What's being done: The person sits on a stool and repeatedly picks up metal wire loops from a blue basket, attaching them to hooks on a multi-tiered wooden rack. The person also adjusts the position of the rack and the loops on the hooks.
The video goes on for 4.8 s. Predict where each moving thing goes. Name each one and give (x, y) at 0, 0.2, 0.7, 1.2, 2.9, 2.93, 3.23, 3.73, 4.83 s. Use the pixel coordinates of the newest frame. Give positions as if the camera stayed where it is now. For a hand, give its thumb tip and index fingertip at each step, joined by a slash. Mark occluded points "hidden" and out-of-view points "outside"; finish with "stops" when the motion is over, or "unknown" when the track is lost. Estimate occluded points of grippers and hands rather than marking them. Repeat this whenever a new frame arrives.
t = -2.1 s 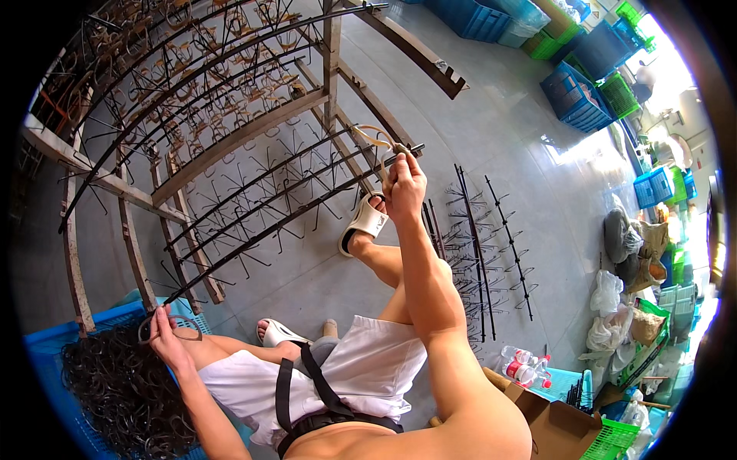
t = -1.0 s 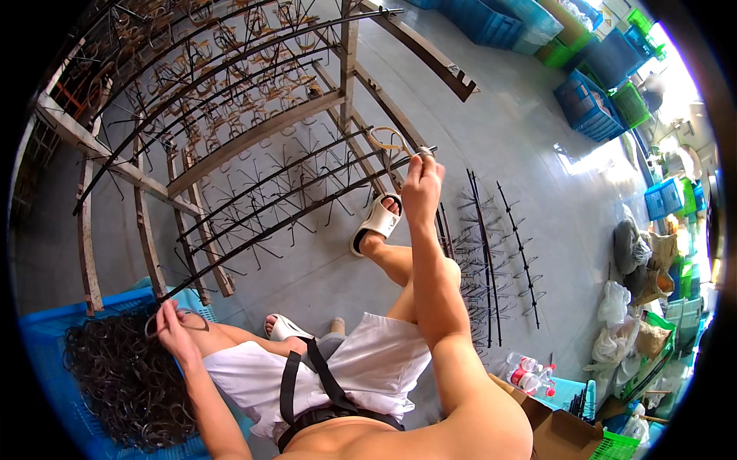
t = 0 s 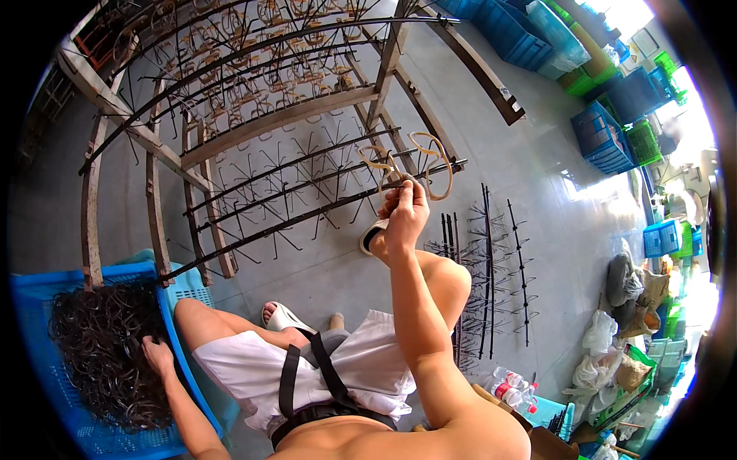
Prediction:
tan eyeglass frame loop: hidden hidden hidden hidden (319, 210) (337, 204) (351, 189) (341, 191) (336, 186)
tan eyeglass frame loop: hidden hidden hidden hidden (235, 320) (230, 320) (246, 318) (248, 317) (258, 317)
left hand: (156, 336)/(149, 337) (134, 331)/(134, 331) (145, 333)/(145, 337) (148, 340)/(157, 340) (226, 340)/(226, 318) (224, 340)/(221, 317) (236, 335)/(222, 313) (234, 333)/(223, 315) (243, 334)/(234, 315)
right hand: (409, 183)/(401, 178) (413, 185)/(404, 186) (411, 185)/(402, 184) (394, 187)/(385, 184) (359, 225)/(352, 235) (372, 212)/(362, 221) (363, 187)/(361, 192) (364, 190)/(355, 190) (358, 191)/(357, 182)

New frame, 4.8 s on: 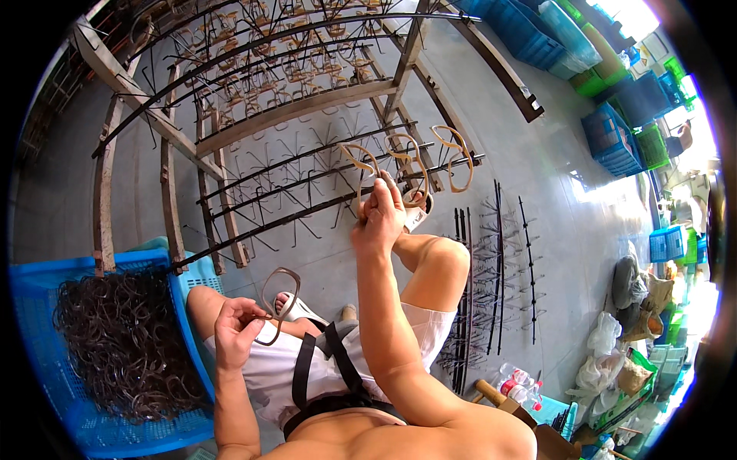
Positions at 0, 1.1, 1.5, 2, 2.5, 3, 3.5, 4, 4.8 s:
tan eyeglass frame loop: (276, 305) (280, 307) (270, 299) (338, 205) (322, 194) (302, 196) (295, 203) (309, 199) (296, 207)
tan eyeglass frame loop: hidden hidden hidden hidden hidden hidden hidden (162, 356) (208, 269)
left hand: (260, 322)/(252, 302) (266, 322)/(257, 304) (259, 312)/(248, 300) (188, 310)/(179, 303) (174, 333)/(166, 331) (168, 330)/(165, 329) (175, 347)/(168, 341) (143, 348)/(139, 341) (227, 339)/(225, 331)
right hand: (382, 181)/(380, 172) (371, 185)/(365, 178) (377, 205)/(394, 193) (359, 223)/(351, 219) (342, 201)/(332, 210) (327, 197)/(316, 206) (311, 205)/(309, 207) (325, 204)/(322, 203) (235, 289)/(234, 291)

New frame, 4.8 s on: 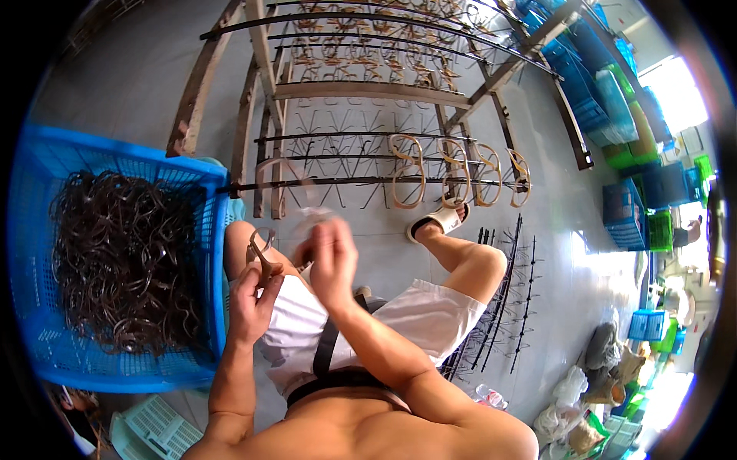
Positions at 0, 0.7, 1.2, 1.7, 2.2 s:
tan eyeglass frame loop: (294, 198) (343, 157) (371, 178) (360, 168) (342, 172)
tan eyeglass frame loop: (261, 253) hidden hidden (191, 279) (198, 262)
left hand: (277, 279)/(276, 269) (191, 267)/(183, 246) (184, 273)/(181, 261) (180, 278)/(179, 273) (188, 266)/(189, 265)
right hand: (319, 226)/(313, 228) (352, 166)/(341, 165) (370, 184)/(363, 178) (373, 183)/(365, 177) (352, 184)/(351, 176)

